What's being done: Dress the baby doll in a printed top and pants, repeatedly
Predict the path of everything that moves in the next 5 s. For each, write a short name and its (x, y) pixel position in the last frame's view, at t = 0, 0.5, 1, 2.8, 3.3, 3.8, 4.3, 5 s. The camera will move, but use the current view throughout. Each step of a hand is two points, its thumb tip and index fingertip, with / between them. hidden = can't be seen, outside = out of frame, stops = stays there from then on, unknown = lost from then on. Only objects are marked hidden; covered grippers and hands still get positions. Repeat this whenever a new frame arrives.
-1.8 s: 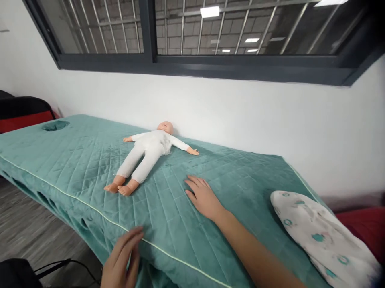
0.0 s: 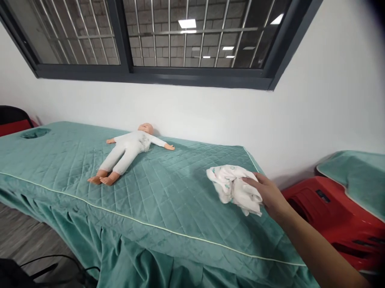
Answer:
white printed baby top: (229, 181) (208, 186) (204, 179) (223, 187) (223, 187) (223, 187) (223, 187) (216, 185)
white printed baby pants: (245, 195) (222, 198) (225, 186) (258, 194) (264, 197) (255, 190) (259, 196) (259, 196)
right hand: (244, 179)/(241, 178) (231, 184)/(231, 179) (207, 184)/(206, 180) (258, 188)/(262, 182) (267, 200)/(272, 190) (256, 188)/(258, 179) (259, 182)/(269, 171) (198, 162)/(199, 161)

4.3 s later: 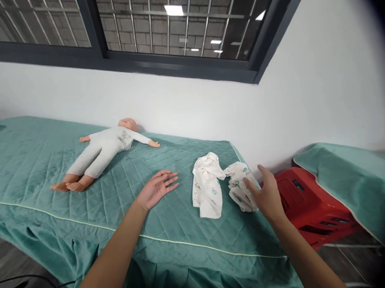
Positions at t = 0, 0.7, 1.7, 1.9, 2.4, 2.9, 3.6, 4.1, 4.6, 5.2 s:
white printed baby top: (208, 185) (199, 185) (179, 175) (177, 198) (179, 174) (181, 188) (176, 191) (178, 176) (180, 171) (180, 168)
left hand: (167, 175)/(169, 173) (166, 175)/(168, 166) (152, 138)/(155, 136) (177, 155)/(182, 151) (132, 148)/(137, 142) (141, 151)/(137, 154) (172, 169)/(168, 158) (172, 160)/(168, 149) (176, 155)/(170, 147) (175, 152)/(170, 146)
right hand: (243, 178)/(253, 166) (181, 161)/(183, 159) (234, 174)/(224, 158) (181, 166)/(176, 161) (224, 148)/(210, 145) (225, 160)/(220, 157) (180, 173)/(187, 164) (186, 162)/(191, 156) (186, 158)/(193, 150) (187, 156)/(193, 149)

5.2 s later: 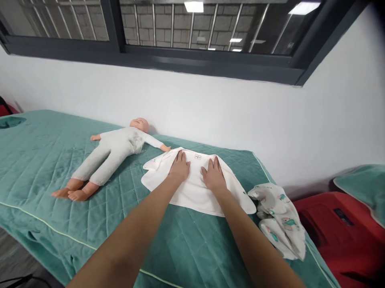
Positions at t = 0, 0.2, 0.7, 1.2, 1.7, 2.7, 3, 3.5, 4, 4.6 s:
left hand: (189, 161)/(183, 153) (189, 161)/(183, 154) (187, 159)/(181, 150) (188, 160)/(181, 154) (194, 164)/(193, 160) (190, 159)/(184, 151) (189, 160)/(184, 151) (190, 165)/(185, 157) (190, 177)/(184, 167) (178, 199)/(175, 202)
right hand: (203, 168)/(211, 160) (203, 166)/(211, 158) (205, 165)/(210, 156) (197, 168)/(194, 162) (197, 168)/(200, 162) (201, 166)/(206, 161) (202, 166)/(208, 160) (199, 167)/(202, 162) (194, 184)/(199, 174) (208, 207)/(210, 213)

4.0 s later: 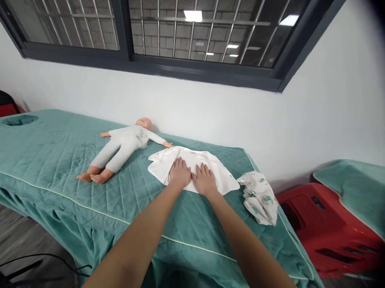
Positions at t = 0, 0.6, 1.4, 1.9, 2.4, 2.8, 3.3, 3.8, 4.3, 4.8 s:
white printed baby top: (192, 170) (191, 170) (195, 171) (197, 172) (196, 171) (195, 171) (198, 172) stops
left hand: (189, 167)/(184, 160) (180, 182)/(177, 186) (162, 164)/(162, 166) (152, 153)/(155, 150) (149, 146)/(151, 142) (162, 152)/(163, 150) (161, 153)/(162, 149) (168, 161)/(168, 160) (179, 179)/(179, 179) (192, 179)/(190, 181)
right hand: (192, 173)/(197, 165) (204, 188)/(206, 194) (173, 151)/(173, 151) (172, 155)/(172, 152) (172, 154)/(171, 149) (161, 159)/(162, 159) (175, 159)/(177, 157) (187, 163)/(187, 160) (186, 155)/(187, 157) (193, 154)/(192, 153)

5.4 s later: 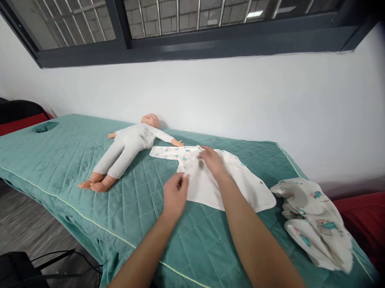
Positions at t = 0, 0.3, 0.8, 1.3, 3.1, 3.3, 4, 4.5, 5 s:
left hand: (185, 175)/(186, 179) (168, 174)/(161, 165) (180, 181)/(183, 170) (177, 183)/(180, 177) (215, 181)/(217, 167) (216, 179)/(219, 167) (216, 179)/(219, 167) (217, 177)/(221, 170) (246, 178)/(248, 166)
right hand: (203, 153)/(202, 148) (193, 158)/(190, 151) (189, 159)/(192, 151) (187, 159)/(187, 153) (264, 159)/(261, 159) (259, 163)/(263, 164) (283, 166)/(283, 163) (281, 175)/(280, 162) (237, 162)/(234, 162)

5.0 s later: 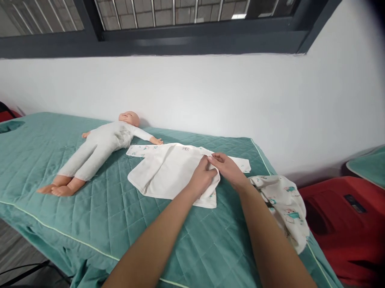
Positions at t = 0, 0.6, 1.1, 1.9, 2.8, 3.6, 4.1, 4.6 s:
left hand: (216, 171)/(218, 160) (211, 172)/(210, 158) (206, 167)/(205, 158) (203, 150)/(204, 145) (179, 154)/(175, 148) (170, 151)/(172, 144) (173, 153)/(169, 142) (175, 153)/(169, 145)
right hand: (208, 156)/(207, 157) (221, 158)/(220, 157) (221, 158)/(219, 161) (209, 162)/(205, 157) (185, 166)/(191, 158) (196, 158)/(203, 149) (194, 158)/(201, 145) (192, 157)/(199, 148)

